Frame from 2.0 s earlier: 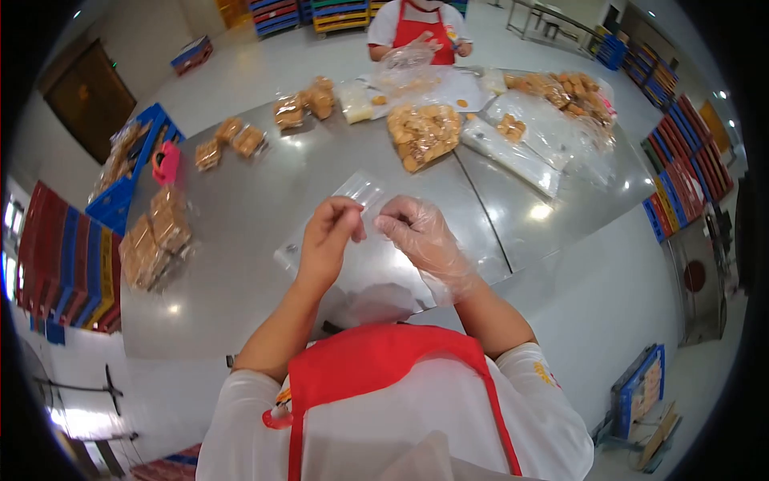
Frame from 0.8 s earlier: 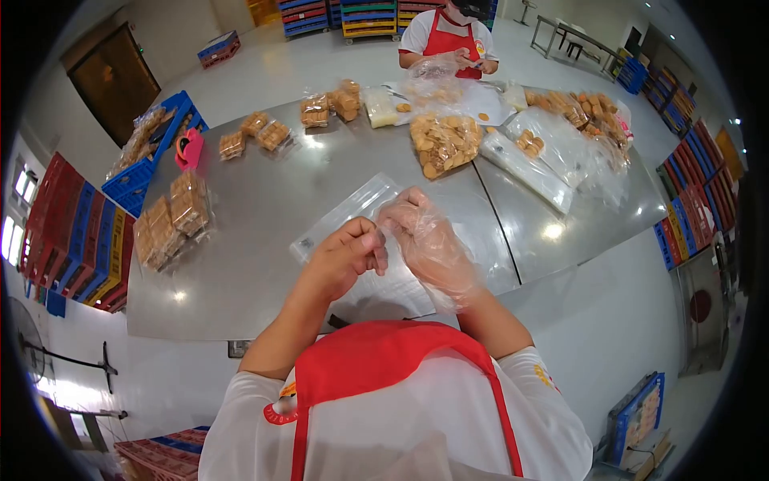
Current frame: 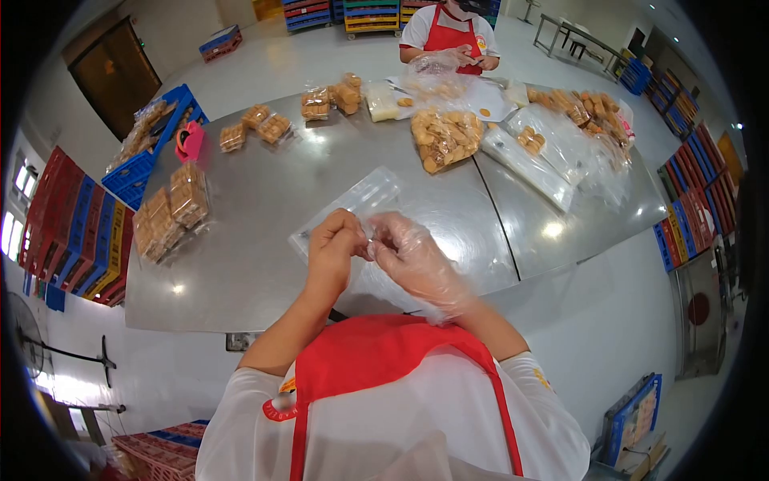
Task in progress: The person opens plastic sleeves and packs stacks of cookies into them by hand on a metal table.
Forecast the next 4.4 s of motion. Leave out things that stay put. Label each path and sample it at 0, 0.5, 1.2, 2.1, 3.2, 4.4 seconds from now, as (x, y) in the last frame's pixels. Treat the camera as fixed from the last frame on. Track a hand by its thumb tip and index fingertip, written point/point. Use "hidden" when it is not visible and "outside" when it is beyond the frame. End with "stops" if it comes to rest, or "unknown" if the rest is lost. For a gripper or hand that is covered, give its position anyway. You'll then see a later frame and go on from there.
clear plastic sleeve: (375, 267) (382, 235) (412, 195) (356, 257) (329, 233) (451, 191)
wrapped double stack of cookies: (273, 127) (273, 127) (273, 127) (273, 127) (265, 120) (328, 272)
left hand: (355, 228)/(358, 235) (336, 241)/(366, 220) (453, 258)/(479, 228) (281, 208)/(287, 218) (276, 144)/(271, 125) (316, 243)/(319, 242)
right hand: (376, 246)/(375, 227) (424, 221)/(432, 220) (391, 213)/(371, 182) (347, 316)/(330, 243) (348, 223)/(345, 236) (335, 240)/(333, 247)

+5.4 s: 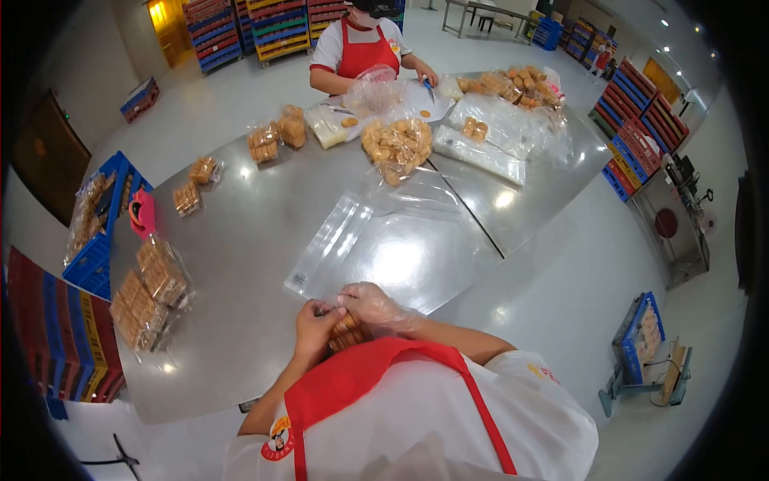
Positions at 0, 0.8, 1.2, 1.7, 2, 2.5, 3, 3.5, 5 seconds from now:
left hand: (338, 309)/(332, 307) (338, 310)/(334, 311) (325, 309)/(323, 310) (331, 310)/(328, 306) (336, 307)/(334, 306) (329, 312)/(332, 307) (331, 324)/(335, 311) (328, 316)/(334, 316) (357, 342)/(337, 316)
right hand: (337, 299)/(337, 305) (342, 300)/(338, 305) (345, 300)/(343, 307) (342, 295)/(335, 306) (341, 296)/(336, 307) (346, 302)/(343, 305) (352, 310)/(345, 311) (346, 311)/(341, 311) (353, 316)/(349, 317)

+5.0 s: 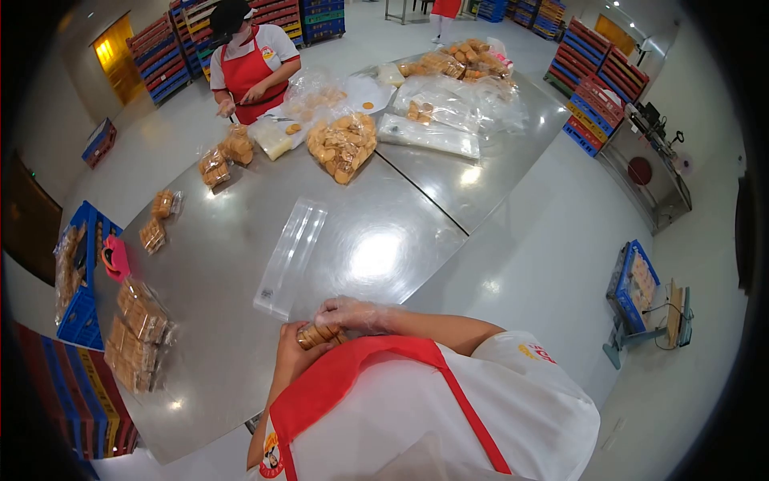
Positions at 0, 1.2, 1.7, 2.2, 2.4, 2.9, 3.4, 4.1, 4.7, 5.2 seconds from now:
clear plastic sleeve: hidden hidden hidden hidden hidden hidden (465, 98) (421, 183) (283, 301) (292, 300)
wrapped double stack of cookies: (318, 334) (482, 129) (518, 141) (532, 128) (536, 75) (516, 126) (502, 153) (491, 160) (364, 237) (374, 231)
left hand: (330, 347)/(306, 324) (462, 185)/(465, 186) (497, 102)/(490, 82) (484, 99)/(485, 91) (482, 88)/(481, 82) (457, 103)/(452, 90) (475, 93)/(476, 85) (393, 175)/(386, 154) (250, 358)/(240, 338) (268, 356)/(261, 337)
right hand: (319, 322)/(318, 323) (490, 120)/(479, 118) (531, 140)/(515, 128) (543, 127)/(524, 114) (551, 75)/(534, 66) (529, 124)/(510, 110) (510, 150)/(493, 143) (505, 153)/(483, 143) (384, 219)/(356, 216) (390, 216)/(360, 216)

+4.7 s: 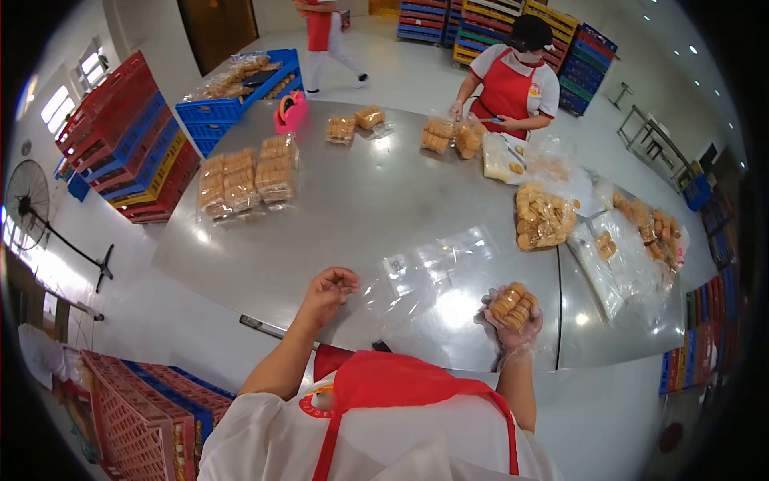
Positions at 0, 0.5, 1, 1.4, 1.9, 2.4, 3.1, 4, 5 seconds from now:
clear plastic sleeve: (415, 289) (406, 289) (404, 287) (400, 269) (404, 297) (380, 312) (455, 317) stops
wrapped double stack of cookies: (513, 305) (518, 307) (650, 270) (632, 253) (540, 265) (449, 298) (424, 290) (420, 327) (425, 316)
left hand: (342, 298)/(351, 277) (351, 308)/(363, 291) (363, 306)/(365, 296) (353, 276)/(350, 273) (362, 301)/(351, 290) (359, 292)/(355, 277) (419, 293)/(421, 272) (408, 302)/(407, 299) (404, 286)/(401, 295)
right hand: (538, 307)/(521, 286) (539, 308)/(520, 287) (665, 277)/(660, 260) (654, 261)/(649, 241) (565, 256)/(547, 242) (484, 280)/(444, 266) (446, 280)/(449, 262) (437, 303)/(435, 310) (446, 291)/(438, 296)

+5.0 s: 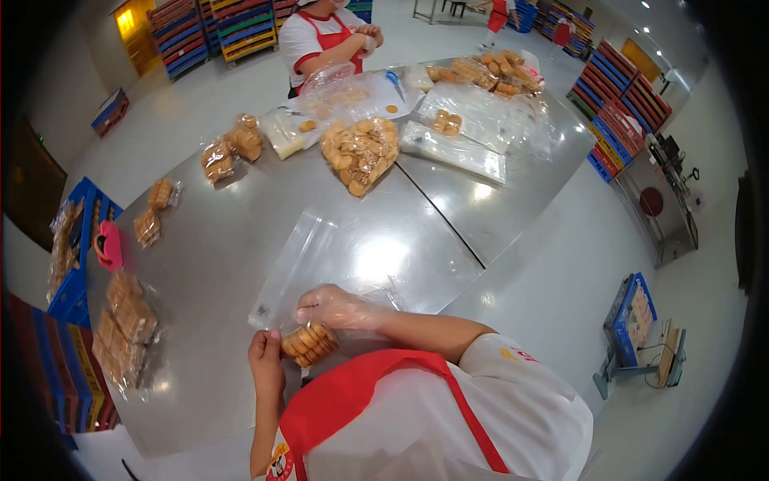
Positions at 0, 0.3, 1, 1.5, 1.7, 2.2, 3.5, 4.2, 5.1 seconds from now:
clear plastic sleeve: (354, 307) (354, 307) (354, 307) (354, 307) (354, 307) (354, 307) (343, 322) (329, 275) (337, 230)
wrapped double stack of cookies: (309, 344) (310, 341) (311, 361) (310, 363) (310, 364) (312, 368) (450, 317) (464, 307) (349, 357)
left hand: (274, 332)/(279, 340) (277, 333)/(280, 334) (280, 351)/(280, 363) (282, 358)/(280, 355) (284, 367)/(290, 358) (314, 383)/(297, 366) (277, 334)/(290, 318) (281, 296)/(276, 291) (331, 325)/(329, 287)
right hand: (301, 315)/(302, 320) (294, 313)/(295, 313) (300, 337)/(297, 343) (299, 337)/(298, 342) (305, 344)/(299, 345) (308, 356)/(307, 353) (464, 318)/(457, 285) (478, 312)/(473, 276) (355, 376)/(335, 337)

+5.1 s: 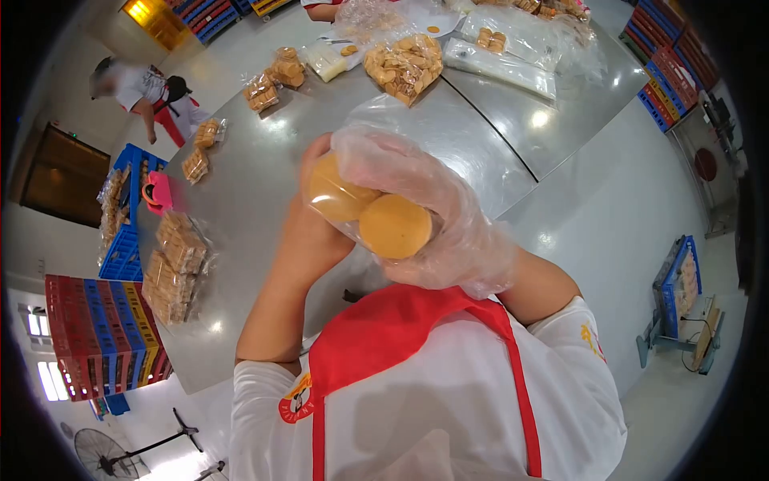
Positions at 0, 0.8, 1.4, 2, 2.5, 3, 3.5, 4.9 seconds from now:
clear plastic sleeve: (379, 126) (353, 121) (339, 139) (305, 191) (291, 225) (286, 232) (294, 231) (296, 233)
wrapped double stack of cookies: (370, 207) (389, 143) (325, 125) (276, 207) (265, 223) (257, 226) (260, 225) (260, 220)
left hand: (367, 209)/(364, 166) (411, 211)/(444, 166) (268, 159)/(257, 134) (225, 203)/(225, 166) (324, 253)/(328, 246) (327, 259)/(330, 260) (327, 266)/(334, 267) (243, 250)/(238, 250)
right hand: (381, 244)/(347, 166) (404, 141)/(400, 119) (320, 156)/(314, 104) (266, 221)/(226, 209) (267, 236)/(244, 234) (260, 238)/(240, 238) (284, 244)/(279, 239) (380, 134)/(375, 134)

